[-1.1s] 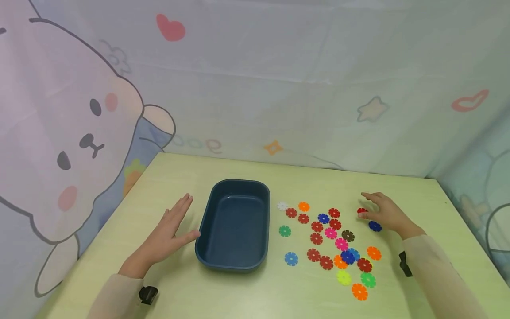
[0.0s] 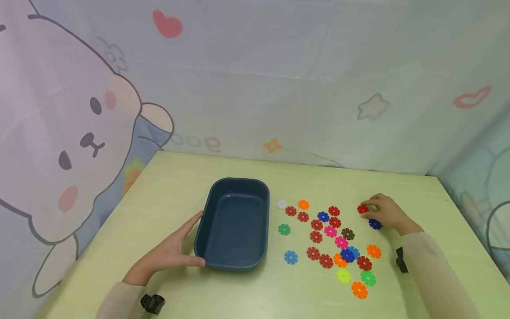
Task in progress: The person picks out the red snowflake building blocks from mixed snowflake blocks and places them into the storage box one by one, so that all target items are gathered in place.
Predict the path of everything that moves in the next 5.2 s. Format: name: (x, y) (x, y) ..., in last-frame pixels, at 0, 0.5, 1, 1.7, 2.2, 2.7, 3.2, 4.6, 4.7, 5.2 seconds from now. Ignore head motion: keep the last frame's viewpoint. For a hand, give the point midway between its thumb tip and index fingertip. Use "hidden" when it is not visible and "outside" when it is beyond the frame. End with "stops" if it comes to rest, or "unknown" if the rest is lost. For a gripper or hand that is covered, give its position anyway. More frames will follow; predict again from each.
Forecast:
red snowflake block: (363, 209) (363, 209) (363, 209) (364, 210) (357, 198) (331, 194) (299, 197) (228, 225) (225, 227) (221, 234)
right hand: (352, 208) (352, 208) (352, 208) (352, 209) (346, 198) (321, 194) (292, 198) (226, 223) (224, 225) (220, 230)

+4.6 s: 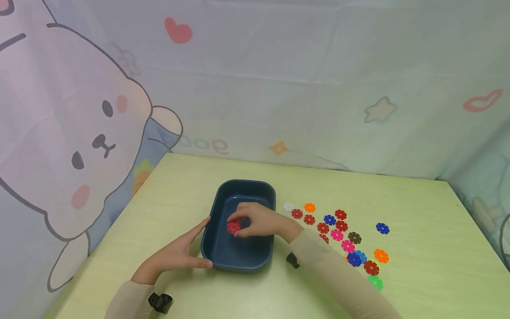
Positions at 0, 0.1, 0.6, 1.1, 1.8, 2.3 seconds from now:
red snowflake block: (233, 227) (230, 229) (226, 235) (225, 245) stops
right hand: (232, 225) (229, 227) (225, 232) (225, 241) (224, 243) (225, 232)

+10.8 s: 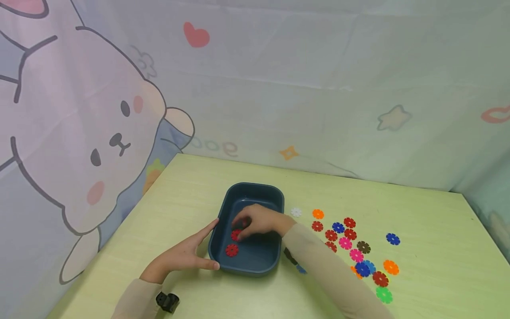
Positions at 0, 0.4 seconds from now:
right hand: (235, 227) (250, 215)

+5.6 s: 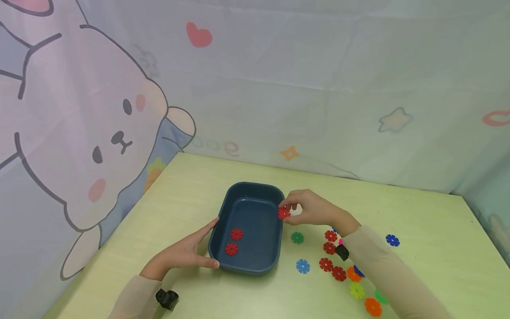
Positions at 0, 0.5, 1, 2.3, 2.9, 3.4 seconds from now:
red snowflake block: (284, 214) (260, 230) (249, 242) (248, 254) stops
right hand: (279, 212) (257, 228) (246, 239) (247, 249) (246, 249) (247, 238)

